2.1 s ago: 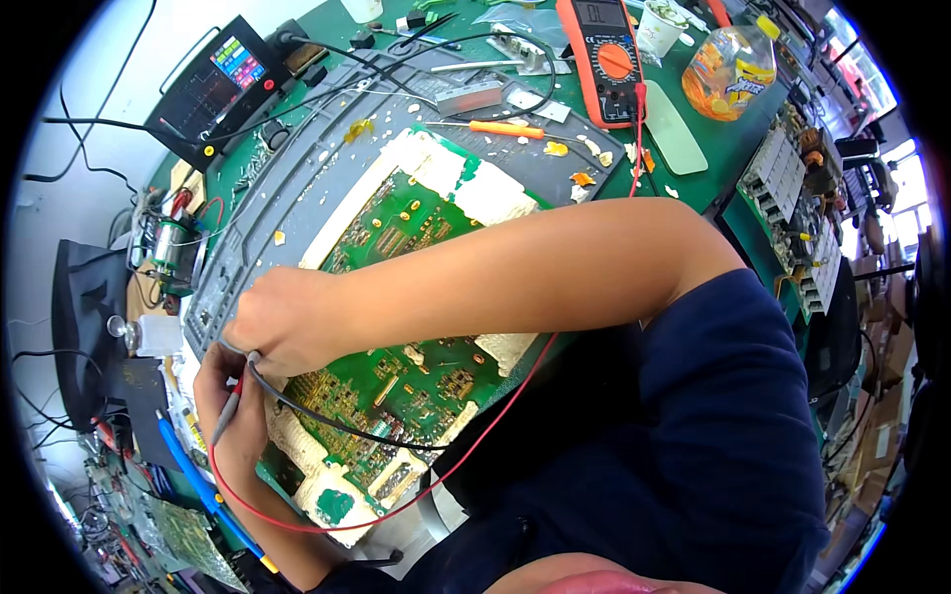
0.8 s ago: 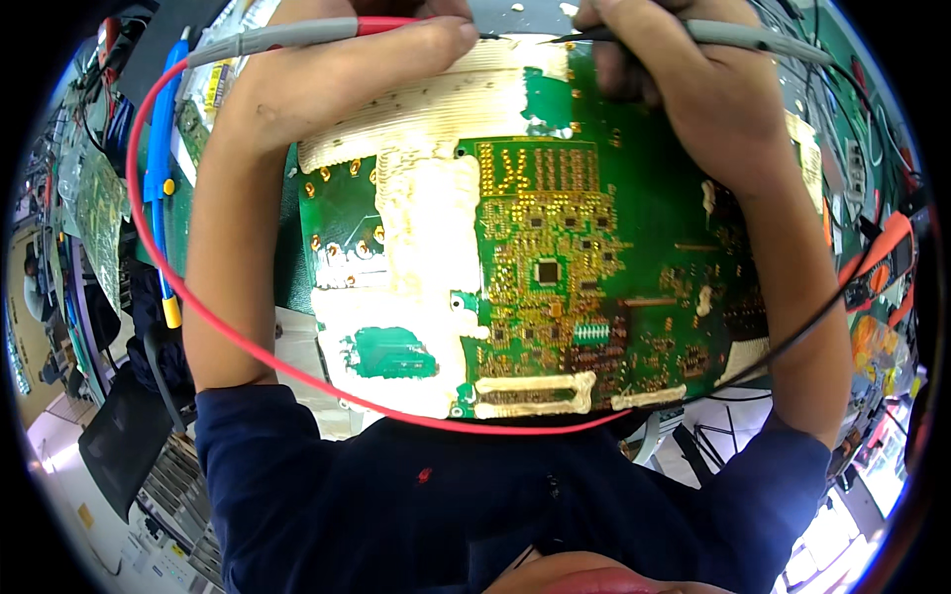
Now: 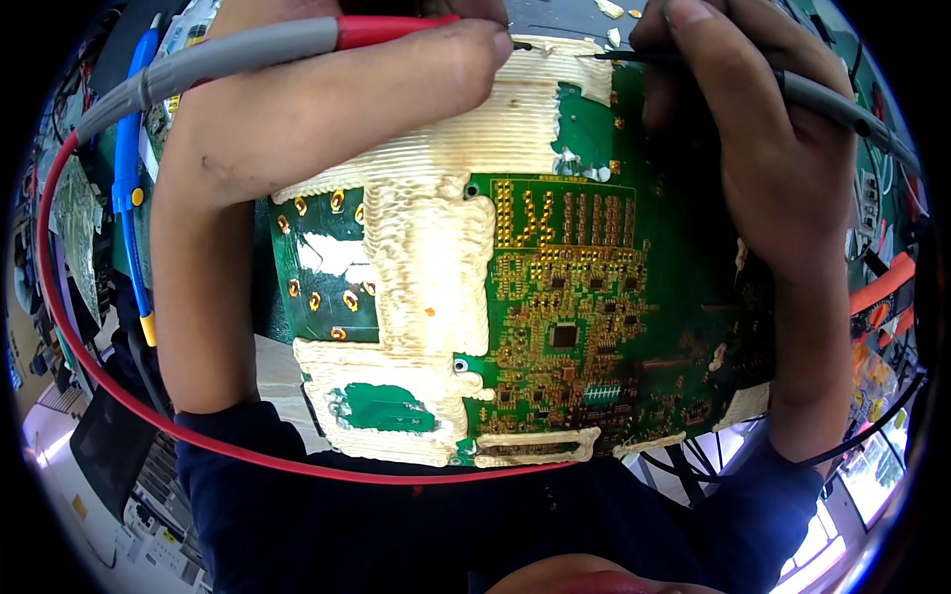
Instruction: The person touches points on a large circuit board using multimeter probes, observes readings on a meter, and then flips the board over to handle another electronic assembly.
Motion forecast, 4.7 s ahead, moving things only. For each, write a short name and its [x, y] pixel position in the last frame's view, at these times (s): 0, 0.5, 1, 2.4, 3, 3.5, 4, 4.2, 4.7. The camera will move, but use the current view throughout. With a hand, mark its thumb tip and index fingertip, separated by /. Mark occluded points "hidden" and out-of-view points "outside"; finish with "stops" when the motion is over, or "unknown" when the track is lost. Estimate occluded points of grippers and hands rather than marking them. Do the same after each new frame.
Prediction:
red and gray multimeter probe: [305, 39] [321, 44] [326, 43] [337, 32] [256, 13] [185, 9] [403, 36] [406, 40] [424, 43]
black and gray multimeter probe: [780, 83] [778, 72] [776, 66] [780, 54] [776, 40] [816, 79] [687, 77] [686, 87] [718, 118]
left hand: [475, 56]/[431, 30] [485, 70]/[444, 52] [491, 71]/[452, 48] [492, 53]/[458, 40] [561, 3]/[482, 19] outside [547, 65]/[524, 34] [547, 72]/[524, 29] [543, 39]/[524, 20]
right hand: outside/[644, 53] outside/[636, 43] outside/[631, 39] outside/[627, 29] outside/[627, 25] outside [572, 79]/[580, 35] [579, 77]/[577, 24] [621, 79]/[607, 26]

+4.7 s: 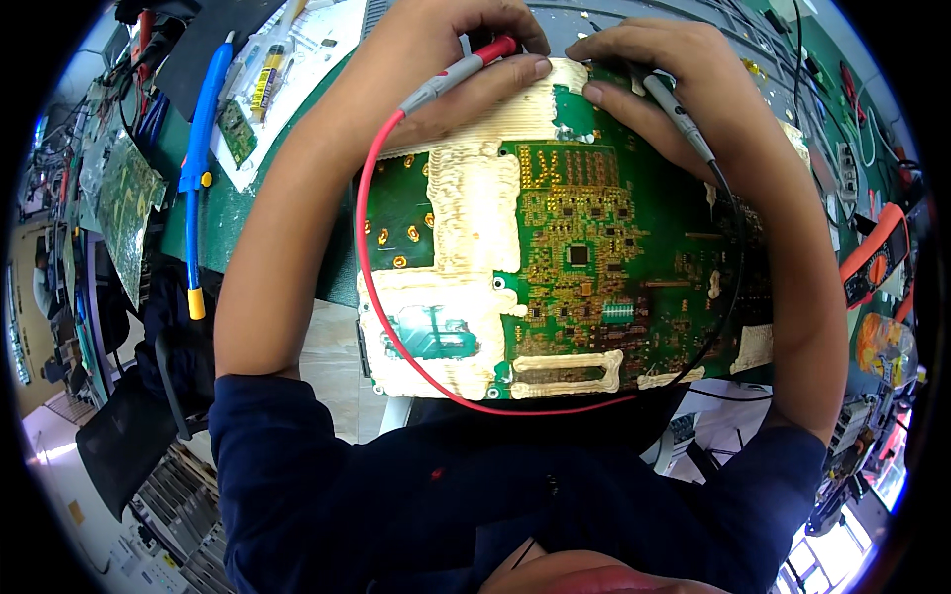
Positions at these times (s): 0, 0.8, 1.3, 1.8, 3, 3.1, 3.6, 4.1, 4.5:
red and gray multimeter probe: [461, 70] [450, 106] [462, 114] [398, 61] [409, 34] [408, 37] [410, 43] [387, 62] [363, 54]
black and gray multimeter probe: [664, 98] [682, 74] [672, 67] [696, 48] [617, 57] [619, 56] [609, 58] [612, 17] [623, 7]
left hand: [537, 62]/[525, 53] [509, 76]/[537, 67] [530, 84]/[555, 75] [511, 26]/[525, 3] [541, 4]/[526, 66] [534, 5]/[523, 68] [539, 20]/[527, 70] [501, 46]/[492, 61] [486, 19]/[471, 62]
right hand: [592, 84]/[578, 51] [597, 39]/[587, 33] [589, 30]/[559, 7] [607, 15]/[604, 35] [612, 30]/[609, 52] [609, 28]/[609, 53] [585, 18]/[594, 42] [562, 50]/[563, 48] [568, 30]/[563, 47]

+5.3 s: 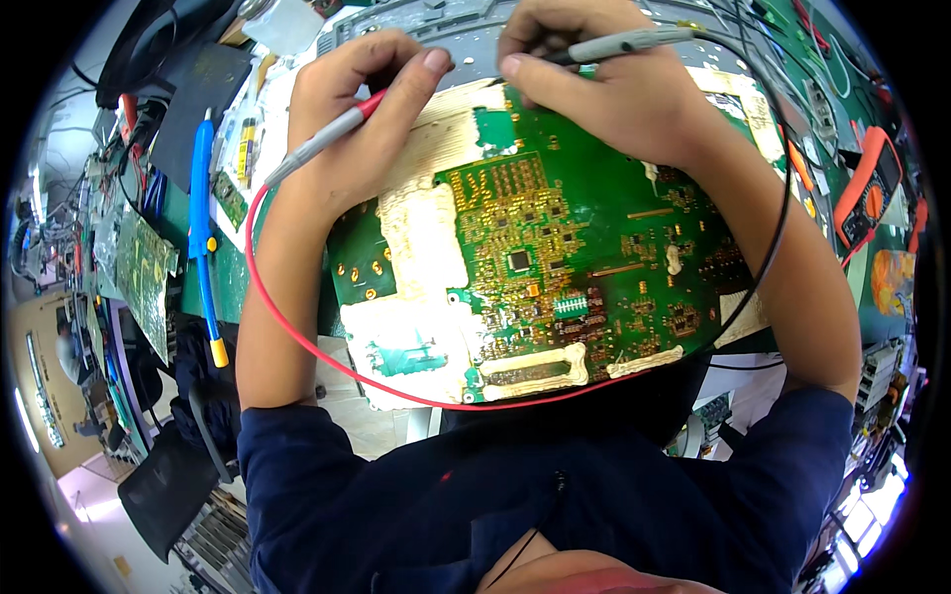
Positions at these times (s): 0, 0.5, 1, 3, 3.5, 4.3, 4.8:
red and gray multimeter probe: [339, 126] [375, 110] [415, 98] [448, 138] [438, 125] [413, 97] [415, 105]
black and gray multimeter probe: [602, 48] [602, 140] [586, 213] [594, 170] [588, 193] [565, 220] [578, 216]
left hand: [445, 58]/[437, 70] [449, 59]/[438, 71] [443, 52]/[435, 79] [477, 108]/[464, 79] [472, 93]/[461, 84] [463, 42]/[454, 84] [466, 43]/[457, 88]
right hand: [500, 61]/[514, 61] [525, 123]/[514, 109] [532, 139]/[498, 90] [530, 122]/[502, 94] [527, 134]/[496, 93] [546, 183]/[509, 90] [542, 151]/[496, 88]

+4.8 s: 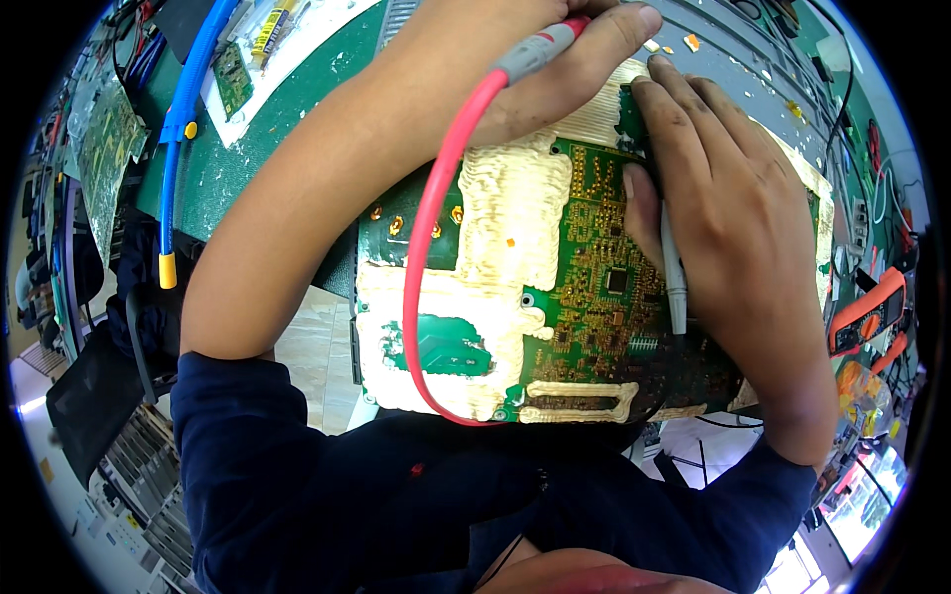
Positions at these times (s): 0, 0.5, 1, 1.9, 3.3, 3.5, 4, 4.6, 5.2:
red and gray multimeter probe: [544, 45] [559, 77] [551, 77] [550, 68] [520, 88] [501, 70] [485, 25] [477, 19] [476, 18]
black and gray multimeter probe: [670, 249] [719, 231] [690, 223] [715, 214] [752, 191] [775, 170] [721, 133] [756, 149] [709, 161]
left hand: [653, 19]/[599, 52] [637, 70]/[600, 56] [630, 77]/[603, 52] [628, 78]/[594, 50] [619, 64]/[597, 56] [611, 40]/[584, 50] [626, 3]/[587, 19] outside/[589, 14] outside/[587, 15]
right hand: [655, 163]/[647, 78] [670, 131]/[649, 77] [664, 147]/[660, 85] [662, 126]/[651, 78] [691, 123]/[684, 87] [701, 74]/[695, 37] [643, 91]/[642, 60] [674, 98]/[673, 54] [662, 111]/[670, 92]

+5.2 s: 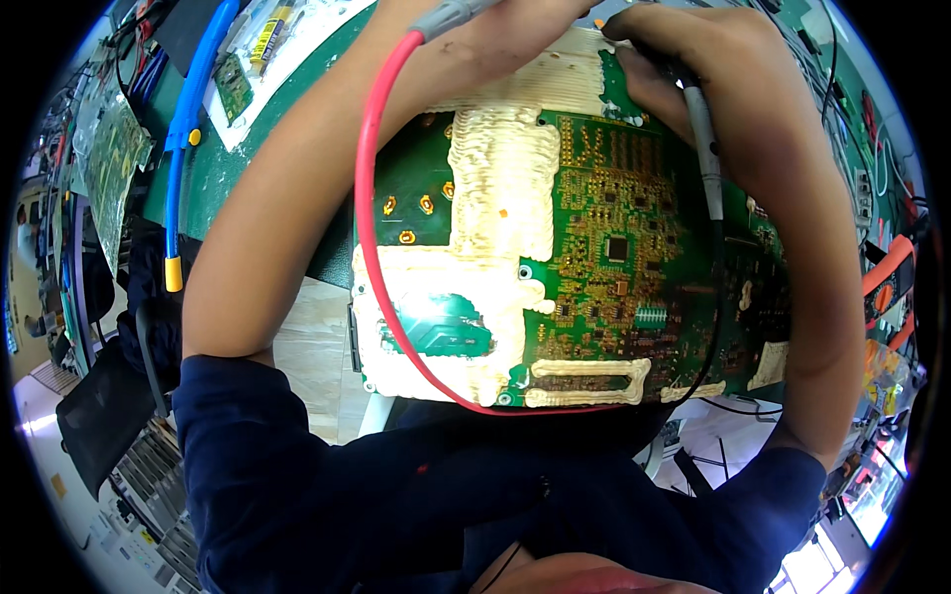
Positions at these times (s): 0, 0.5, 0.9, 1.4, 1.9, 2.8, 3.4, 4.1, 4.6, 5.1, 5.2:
red and gray multimeter probe: [458, 10] [509, 19] [509, 48] outside outside outside hidden hidden outside hidden hidden
black and gray multimeter probe: [700, 126] [707, 109] [723, 88] [678, 128] [685, 132] [682, 101] [668, 117] [675, 108] [682, 90] [673, 110] [671, 112]
left hand: outside [614, 20]/[588, 12] [612, 35]/[575, 29] outside outside outside outside outside stops
right hand: [647, 82]/[653, 62] [642, 49]/[658, 40] [653, 29]/[647, 5] [648, 67]/[647, 52] [657, 61]/[637, 48] [630, 48]/[622, 31] [665, 50]/[652, 44] [651, 51]/[648, 52] [621, 40]/[612, 22] [654, 55]/[650, 53] [652, 62]/[655, 61]

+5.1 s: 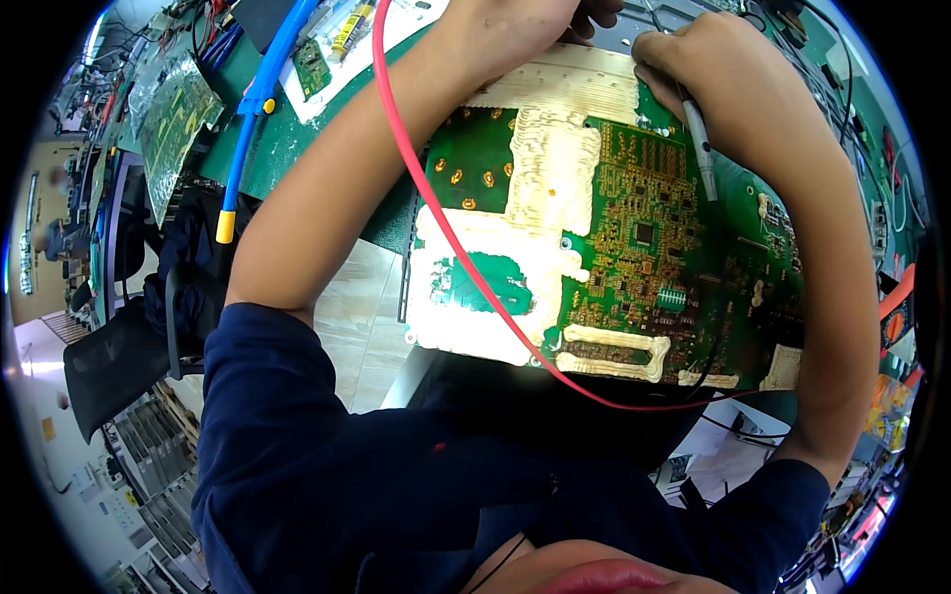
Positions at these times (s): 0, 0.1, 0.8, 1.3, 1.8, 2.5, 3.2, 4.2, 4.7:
black and gray multimeter probe: [695, 131] [694, 132] [718, 106] [701, 128] [694, 125] [697, 131] [713, 122] [690, 138] [694, 132]
right hand: [681, 82]/[677, 80] [678, 88]/[681, 87] [663, 65]/[669, 62] [674, 77]/[682, 79] [681, 86]/[680, 91] [671, 88]/[680, 85] [653, 80]/[661, 70] [666, 79]/[678, 82] [663, 84]/[675, 81]

